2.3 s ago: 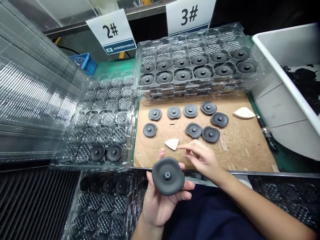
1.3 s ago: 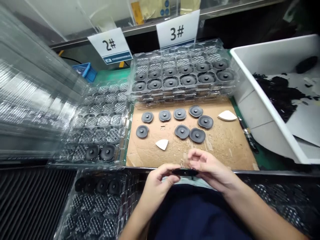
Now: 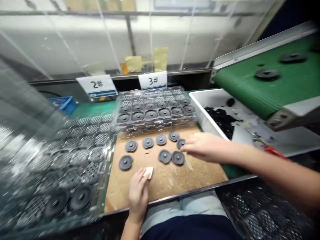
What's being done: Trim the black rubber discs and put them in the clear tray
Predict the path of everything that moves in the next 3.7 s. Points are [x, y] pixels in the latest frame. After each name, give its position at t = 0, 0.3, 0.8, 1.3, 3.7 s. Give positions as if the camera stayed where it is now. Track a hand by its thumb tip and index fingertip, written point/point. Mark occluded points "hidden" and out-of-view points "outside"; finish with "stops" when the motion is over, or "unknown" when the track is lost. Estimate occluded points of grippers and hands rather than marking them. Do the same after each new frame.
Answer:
black rubber disc: [267, 74] [273, 71] [231, 106] [165, 202] hidden
white wedge-shaped sponge: [149, 173] [149, 173] [149, 173] [149, 173] [142, 211]
left hand: [145, 183]/[149, 176] [138, 176]/[139, 172] [159, 180]/[156, 174] [154, 203]/[160, 186] [164, 199]/[172, 210]
right hand: [188, 152]/[182, 155] [251, 62]/[266, 65] [224, 120]/[207, 102] [163, 232]/[152, 189] [150, 206]/[143, 211]

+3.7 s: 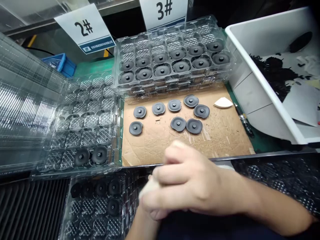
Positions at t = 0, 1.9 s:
white wedge-shaped sponge: [149, 189] [170, 144]
left hand: [175, 168]/[184, 181] [150, 188]/[153, 152]
right hand: [158, 188]/[150, 188] [174, 141]/[167, 139]

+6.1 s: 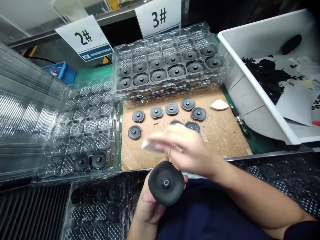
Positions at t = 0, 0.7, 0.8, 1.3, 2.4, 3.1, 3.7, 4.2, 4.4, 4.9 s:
black rubber disc: [166, 183] [163, 167] [169, 169] [172, 185] [179, 75] [202, 40] stops
black rubber disc: hidden hidden hidden hidden hidden hidden hidden hidden [253, 72] [187, 108]
left hand: [151, 195]/[165, 160] [155, 184]/[142, 154] [171, 183]/[139, 156] [177, 204]/[149, 156] [184, 59]/[182, 64] [199, 24]/[199, 24] unknown
right hand: [157, 148]/[144, 145] [172, 156]/[164, 156] [176, 156]/[169, 153] [177, 194]/[168, 185] unknown

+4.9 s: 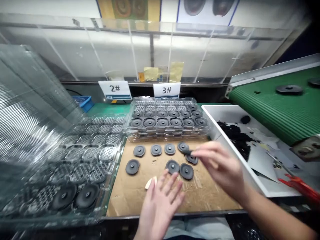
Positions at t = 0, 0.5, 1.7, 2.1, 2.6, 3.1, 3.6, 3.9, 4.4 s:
black rubber disc: [189, 153] [155, 204] [122, 212] [144, 204] [162, 197] [160, 199] [159, 201] [154, 199] [155, 193]
white wedge-shaped sponge: [150, 183] [150, 183] [151, 200] [143, 219] [153, 191] [164, 189] [171, 187] [173, 185] [150, 202]
left hand: [157, 178]/[166, 173] [142, 189]/[149, 177] [112, 220]/[117, 201] [142, 210]/[144, 190] [165, 210]/[163, 187] unknown
right hand: [200, 156]/[191, 153] [159, 221]/[164, 184] [150, 200]/[145, 198] [144, 212]/[134, 209] [167, 201]/[156, 196] [170, 201]/[154, 211] [172, 183]/[166, 181] [172, 187]/[167, 183] [162, 203]/[150, 197]

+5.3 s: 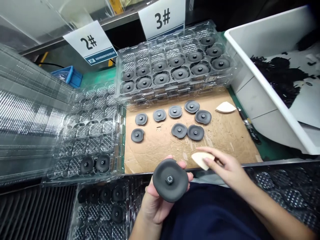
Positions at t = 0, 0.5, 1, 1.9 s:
black rubber disc: [170, 180] [166, 176] [163, 173] [156, 159]
white wedge-shaped sponge: [202, 159] [162, 186] [170, 146] [139, 170]
right hand: [204, 159]/[196, 152] [176, 188]/[163, 189] [173, 152]/[163, 151] [156, 181]/[141, 173]

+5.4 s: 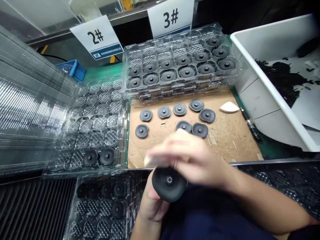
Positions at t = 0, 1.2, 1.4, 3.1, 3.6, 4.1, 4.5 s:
black rubber disc: hidden [171, 170] [171, 170] [194, 44] stops
white wedge-shaped sponge: [156, 161] [163, 144] stops
right hand: [164, 157]/[150, 159] [184, 163]/[179, 160] [180, 180]/[175, 173] unknown

